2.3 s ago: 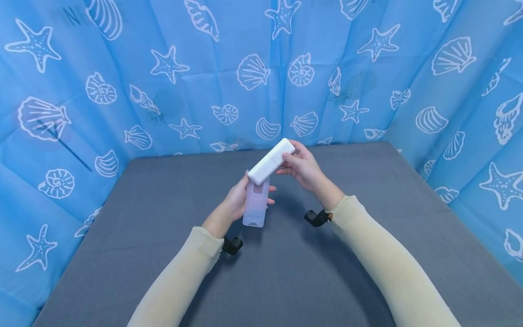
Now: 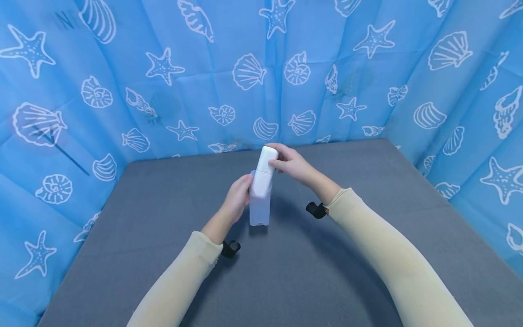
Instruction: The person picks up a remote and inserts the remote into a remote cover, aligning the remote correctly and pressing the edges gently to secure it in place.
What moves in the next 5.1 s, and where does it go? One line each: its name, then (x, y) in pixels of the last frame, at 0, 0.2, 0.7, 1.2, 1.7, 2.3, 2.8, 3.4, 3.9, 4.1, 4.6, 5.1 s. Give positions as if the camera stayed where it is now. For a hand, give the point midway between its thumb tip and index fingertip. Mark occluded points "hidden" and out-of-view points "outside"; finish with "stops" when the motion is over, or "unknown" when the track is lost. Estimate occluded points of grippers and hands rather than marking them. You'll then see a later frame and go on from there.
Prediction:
white remote control: (264, 172) (263, 169) (261, 172) (260, 176) (260, 177) (258, 179) (259, 179) (260, 183) stops
right hand: (273, 152) (273, 147) (270, 149) (270, 151) (270, 153) (269, 154) (269, 155) (271, 160) stops

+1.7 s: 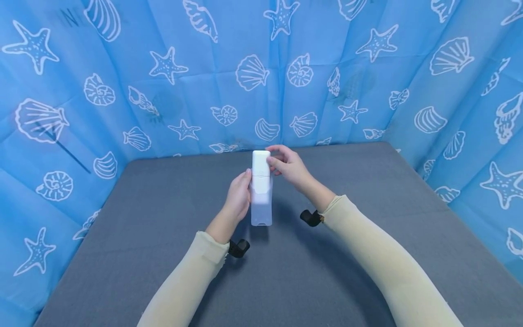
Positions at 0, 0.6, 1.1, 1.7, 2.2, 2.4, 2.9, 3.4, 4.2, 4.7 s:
white remote control: (261, 177) (260, 179) (261, 179) (262, 184) (260, 185) (260, 185) (260, 184) (260, 186) (260, 189) (259, 190)

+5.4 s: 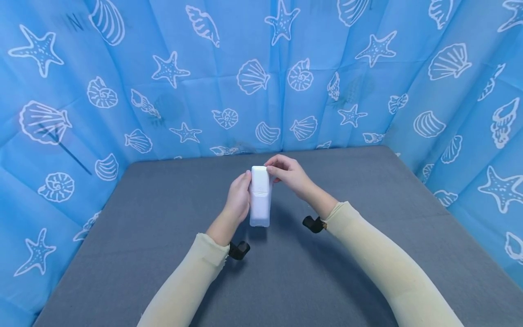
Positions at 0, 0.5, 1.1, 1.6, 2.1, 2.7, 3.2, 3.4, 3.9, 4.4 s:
right hand: (271, 168) (272, 170) (271, 168) (271, 168) (271, 170) (275, 170) (272, 181) stops

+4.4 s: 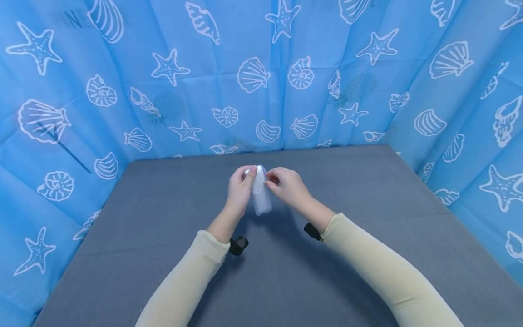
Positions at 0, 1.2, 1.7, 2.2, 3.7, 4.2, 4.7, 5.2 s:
white remote control: (260, 189) (260, 191) (259, 192) (259, 187) (271, 190) (270, 193) (268, 195) (265, 197)
right hand: (270, 180) (270, 183) (272, 184) (263, 186) (276, 164) (276, 166) stops

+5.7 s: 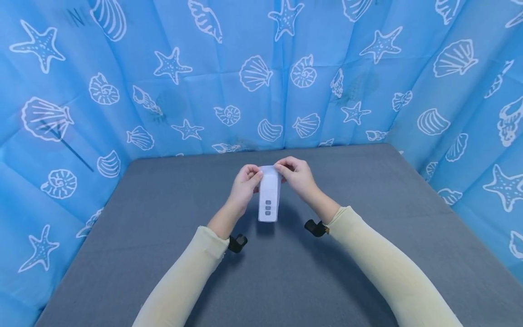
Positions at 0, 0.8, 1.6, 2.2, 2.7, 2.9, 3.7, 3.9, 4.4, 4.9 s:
white remote control: (269, 194) (268, 187) (261, 185) (266, 191) (265, 191) (265, 190) (260, 186) stops
translucent remote cover: (269, 193) (267, 187) (259, 187) (262, 189) (262, 189) (261, 190) (257, 188) (257, 185) (260, 187) (258, 189)
left hand: (267, 171) (274, 173) (277, 184) (280, 192) (277, 193) (276, 193) (271, 188) (269, 187) (272, 190) (273, 185)
right hand: (280, 166) (272, 167) (274, 169) (275, 180) (276, 185) (274, 186) (281, 179) stops

